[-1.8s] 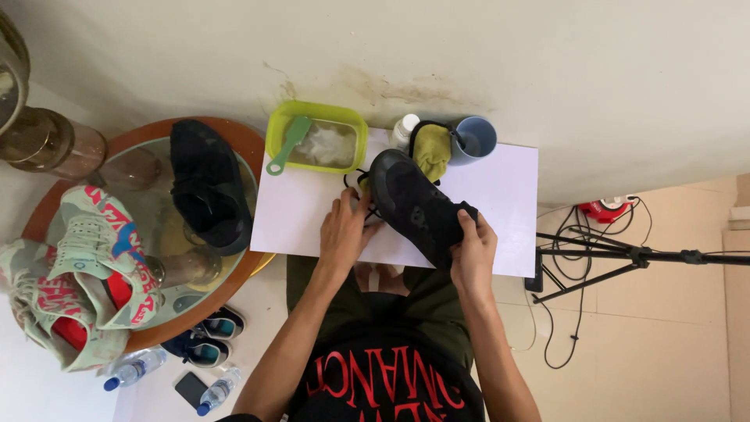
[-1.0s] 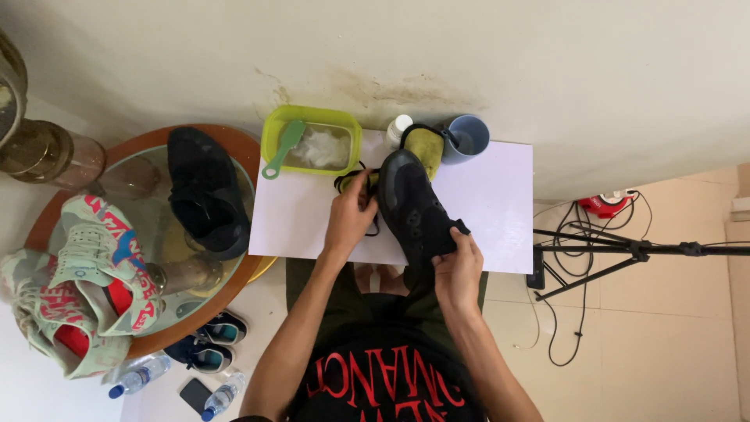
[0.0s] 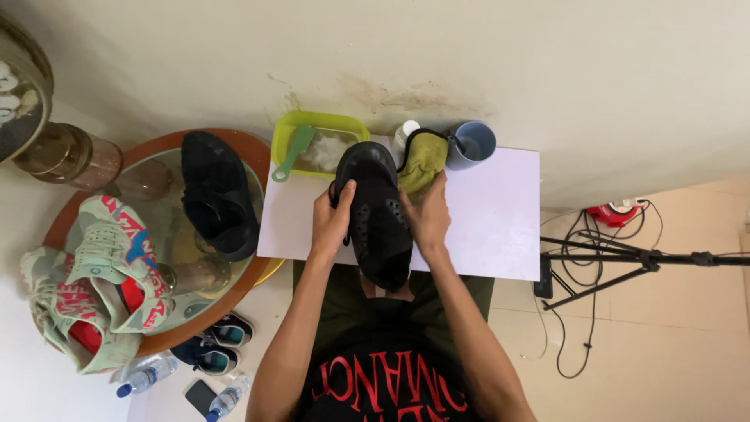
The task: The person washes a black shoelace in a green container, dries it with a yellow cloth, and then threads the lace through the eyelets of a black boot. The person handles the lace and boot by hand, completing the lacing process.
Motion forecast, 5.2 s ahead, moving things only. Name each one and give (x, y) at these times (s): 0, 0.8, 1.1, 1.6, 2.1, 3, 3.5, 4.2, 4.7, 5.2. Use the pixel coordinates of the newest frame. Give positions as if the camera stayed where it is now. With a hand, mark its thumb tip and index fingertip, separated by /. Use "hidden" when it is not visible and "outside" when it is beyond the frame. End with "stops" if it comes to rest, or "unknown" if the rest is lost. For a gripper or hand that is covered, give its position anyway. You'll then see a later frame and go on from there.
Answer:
black boot: (375, 215) (419, 217) (415, 217) (408, 220) (409, 220) stops
black shoelace: (333, 193) (384, 187) (381, 193) (367, 194) (371, 194) (356, 187) (343, 197) (335, 208) (351, 203) (355, 201)
yellow-green cloth: (422, 163) (501, 204) stops
left hand: (352, 180)/(361, 198) (407, 177)/(411, 191) (402, 185)/(394, 194) (367, 193)/(369, 186) (367, 173)/(381, 168) (379, 209)/(384, 199) (384, 206)/(391, 183) (402, 195)/(402, 183) (415, 217)/(397, 208) (393, 236)/(397, 203)
right hand: (401, 189)/(437, 168) (526, 219)/(534, 199) (457, 210)/(467, 187) (433, 235)/(421, 197) (436, 234)/(424, 198) (416, 189)/(403, 189) (412, 190)/(406, 174) (405, 200)/(402, 196) (412, 199)/(411, 189) (418, 200)/(418, 193)

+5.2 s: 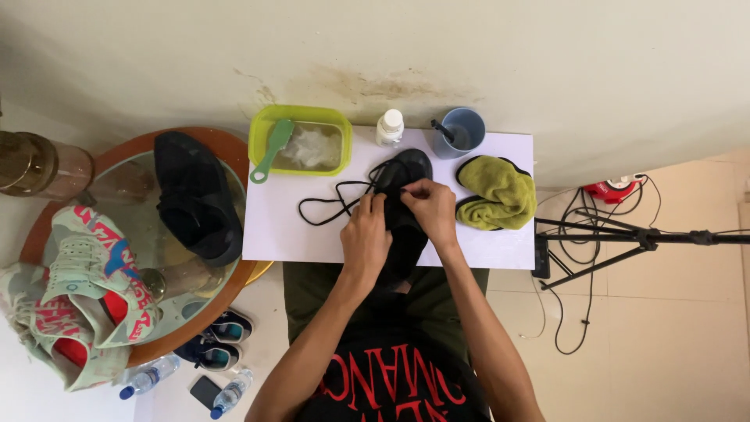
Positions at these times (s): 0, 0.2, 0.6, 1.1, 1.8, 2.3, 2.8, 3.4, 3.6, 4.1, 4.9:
black shoelace: (337, 199) (342, 197) (343, 196) (343, 194) (343, 192) (342, 193) (343, 191) (347, 188) stops
left hand: (379, 234)/(381, 201) (377, 218)/(384, 199) (378, 211)/(381, 203) (380, 211)/(381, 201) (390, 222)/(383, 197) (385, 208)/(386, 195) (387, 209)/(386, 190) (375, 215)/(385, 193) (379, 213)/(387, 200) stops
right hand: (404, 195)/(404, 188) (403, 198)/(405, 191) (399, 195)/(401, 190) (393, 197)/(395, 191) (390, 201)/(396, 189) (392, 202)/(396, 190) (391, 203)/(396, 192) (396, 195)/(396, 181) (395, 191)/(395, 177) stops

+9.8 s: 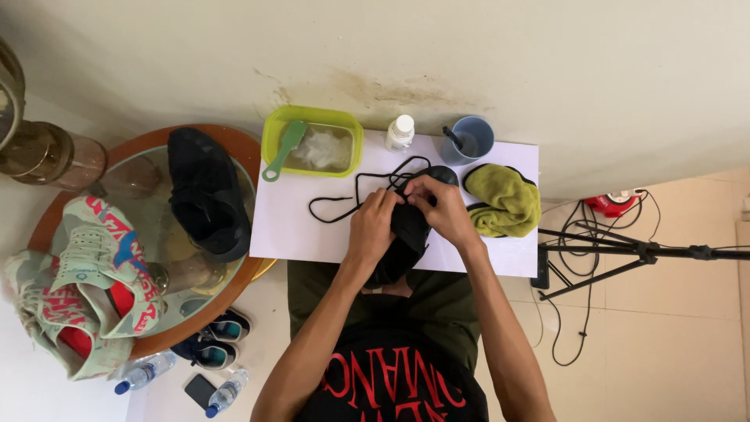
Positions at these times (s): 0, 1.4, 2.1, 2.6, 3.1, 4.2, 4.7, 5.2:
left hand: (385, 225)/(400, 204) (388, 214)/(401, 201) (387, 216)/(400, 202) (385, 227)/(400, 199) (389, 217)/(402, 202) (416, 200)/(410, 185) (414, 215)/(410, 202) (412, 224)/(408, 207)
right hand: (405, 200)/(403, 191) (406, 204)/(404, 186) (414, 196)/(414, 182) (425, 185)/(422, 176) (406, 227)/(405, 193) (420, 200)/(406, 184) (420, 201)/(410, 185) (422, 209)/(410, 187)

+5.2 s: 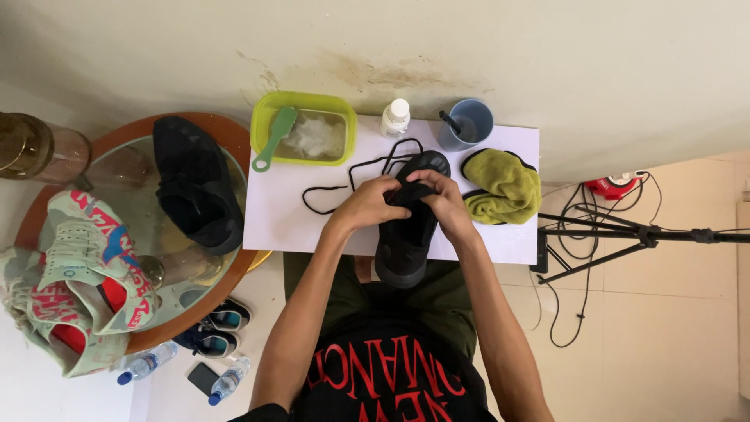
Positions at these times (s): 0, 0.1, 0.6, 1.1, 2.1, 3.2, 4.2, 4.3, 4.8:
left hand: (408, 214)/(404, 196) (405, 213)/(404, 196) (387, 208)/(394, 194) (392, 195)/(401, 189) (395, 193)/(407, 190) (404, 195)/(407, 194) (404, 197)/(405, 196) (403, 196)/(405, 196) (410, 197)/(408, 199)
right hand: (417, 199)/(405, 176) (420, 202)/(406, 178) (406, 225)/(401, 186) (426, 180)/(424, 167) (412, 187)/(415, 169) (413, 188)/(417, 174) (412, 187)/(418, 178) (417, 187)/(423, 179) (418, 188)/(426, 181)

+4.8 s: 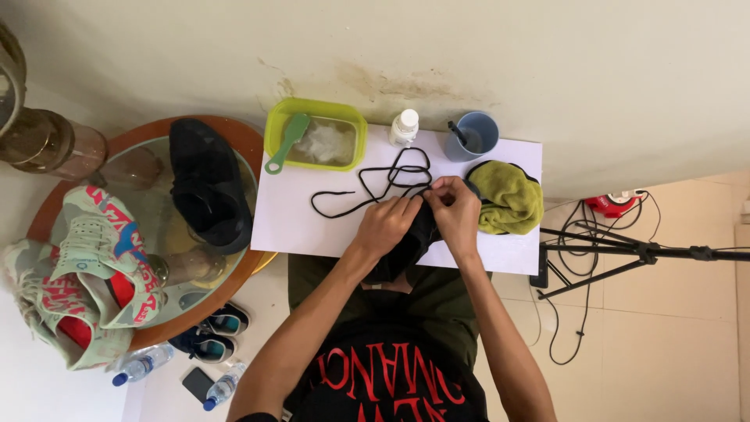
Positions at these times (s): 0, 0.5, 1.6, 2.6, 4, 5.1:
left hand: (418, 202)/(415, 204) (412, 197)/(408, 206) (414, 202)/(402, 215) (395, 230)/(389, 240) (421, 223)/(415, 223) (414, 236)/(415, 227)
right hand: (425, 194)/(433, 188) (423, 200)/(421, 189) (420, 205)/(426, 195) (420, 211)/(427, 206) (427, 212)/(436, 223) (424, 219)/(428, 208)

